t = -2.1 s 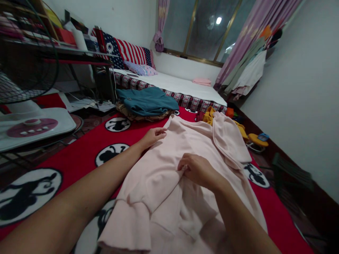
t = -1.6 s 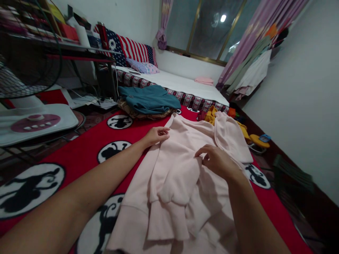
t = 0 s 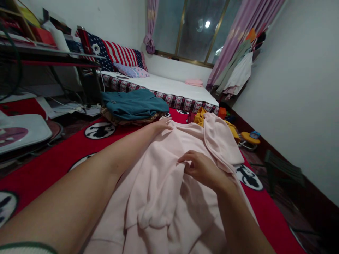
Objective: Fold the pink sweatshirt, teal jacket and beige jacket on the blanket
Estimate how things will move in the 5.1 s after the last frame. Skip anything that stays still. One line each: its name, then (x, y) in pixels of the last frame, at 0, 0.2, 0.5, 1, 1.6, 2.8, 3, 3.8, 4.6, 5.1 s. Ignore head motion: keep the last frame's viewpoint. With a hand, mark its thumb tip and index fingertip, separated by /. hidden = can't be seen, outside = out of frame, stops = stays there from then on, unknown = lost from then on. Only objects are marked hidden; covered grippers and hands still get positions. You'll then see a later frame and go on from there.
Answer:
pink sweatshirt: (180, 168) (180, 170) (181, 172) (179, 175) (181, 173) (180, 171) (180, 169) (180, 179) (175, 187) (166, 180)
left hand: (173, 128)/(176, 120) (170, 132)/(174, 125) (162, 200)/(164, 196) (129, 226)/(140, 231) (174, 155)/(180, 154) (181, 146)/(179, 137) (181, 145)/(179, 137) (172, 131)/(169, 116) (173, 139)/(176, 139) (150, 117)/(157, 112)
right hand: (187, 167)/(177, 164) (188, 166)/(182, 159) (188, 160)/(187, 157) (192, 161)/(187, 156) (185, 156)/(187, 151) (208, 142)/(212, 138) (202, 143)/(213, 135) (212, 98)/(208, 103) (237, 247)/(234, 226) (201, 233)/(195, 209)

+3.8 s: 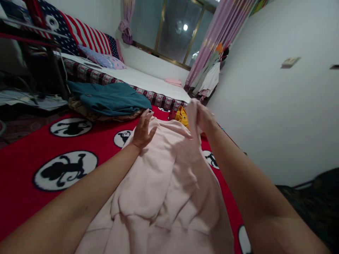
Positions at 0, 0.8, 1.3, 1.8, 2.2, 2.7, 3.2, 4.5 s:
pink sweatshirt: (165, 168) (160, 176) (154, 169) (151, 165) (156, 164) (157, 161) stops
left hand: (157, 127)/(154, 113) (157, 135)/(160, 135) (135, 114)/(141, 108) (139, 112)/(147, 108) (166, 140)/(170, 133) (164, 138)/(167, 137) (161, 135)/(165, 128) (161, 135)/(160, 122)
right hand: (191, 99)/(187, 103) (207, 209)/(206, 196) (185, 198)/(180, 186) (154, 181)/(152, 165) (184, 141)/(185, 140) (178, 124)/(176, 124) (172, 123)/(172, 125) (182, 123)/(183, 126)

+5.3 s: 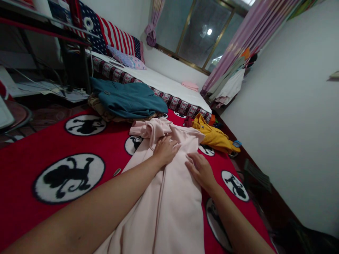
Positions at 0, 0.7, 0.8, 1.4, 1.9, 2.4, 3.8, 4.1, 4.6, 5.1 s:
pink sweatshirt: (167, 176) (165, 182) (164, 182) (161, 185) (163, 186) (164, 186) (166, 192) (165, 186) (166, 176) (167, 174)
left hand: (180, 145)/(178, 145) (175, 140)/(178, 126) (175, 136)/(178, 125) (173, 153)/(176, 149) (136, 131)/(131, 130) (144, 124)/(140, 124) (187, 173)/(187, 169) (170, 144)/(168, 140) (172, 151)/(170, 152) (162, 147)/(160, 150)
right hand: (189, 160)/(189, 155) (182, 164)/(182, 155) (182, 164)/(182, 155) (182, 163)/(184, 154) (182, 165)/(190, 151) (184, 164)/(190, 152) (196, 161)/(198, 153) (201, 159)/(202, 152) (206, 136)/(206, 138) (188, 130)/(190, 129)

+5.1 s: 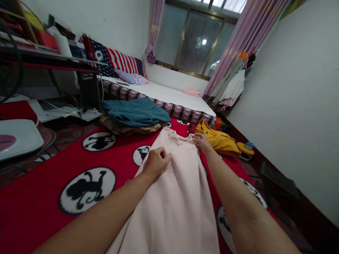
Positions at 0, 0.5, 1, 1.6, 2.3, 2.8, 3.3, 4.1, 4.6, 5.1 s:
pink sweatshirt: (175, 183) (169, 193) (168, 196) (169, 197) (168, 191) (169, 198) (168, 205) (172, 205) (187, 164) (179, 152)
left hand: (167, 156)/(166, 159) (169, 155)/(166, 158) (165, 158)/(162, 157) (157, 173)/(151, 169) (160, 150)/(163, 150) (175, 170)/(179, 166) (151, 188)/(162, 176) outside (163, 149)/(161, 145) (164, 164)/(159, 148)
right hand: (191, 137)/(193, 135) (194, 175)/(180, 164) (192, 200)/(180, 195) (180, 176)/(180, 163) (171, 184)/(169, 169) (181, 178)/(173, 174) (185, 190)/(174, 182) outside/(188, 252) (221, 176)/(212, 171) (200, 182)/(200, 166)

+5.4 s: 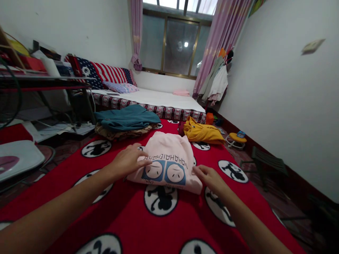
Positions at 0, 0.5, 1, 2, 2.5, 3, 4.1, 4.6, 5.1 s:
pink sweatshirt: (167, 161) (165, 161) (165, 162) (168, 163) (168, 163) (179, 165) (189, 151) stops
left hand: (153, 161)/(151, 155) (176, 161)/(177, 149) (177, 160)/(177, 148) (173, 153)/(172, 150) unknown
right hand: (192, 169)/(191, 172) (174, 155)/(176, 148) (176, 154)/(176, 148) (193, 153)/(192, 151) (181, 153)/(181, 151) (187, 142)/(188, 144) (207, 153)/(210, 151) (203, 149)/(207, 141) (210, 154)/(208, 152)

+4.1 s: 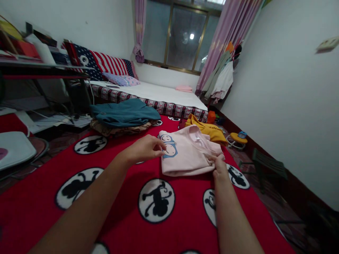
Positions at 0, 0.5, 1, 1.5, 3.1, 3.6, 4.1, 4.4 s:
pink sweatshirt: (189, 151) (188, 151) (190, 152) (191, 152) (206, 125) (208, 127) stops
left hand: (163, 154)/(166, 153) (174, 163)/(176, 154) (170, 143)/(170, 136) (184, 151)/(181, 142) (165, 139)/(164, 136) (168, 141)/(166, 137) stops
right hand: (208, 154)/(211, 152) (204, 149)/(209, 141) (211, 155)/(209, 152) (206, 149)/(221, 146) (220, 124)/(224, 121) (203, 122)/(205, 113) (219, 107)/(220, 104) (187, 118)/(191, 118)

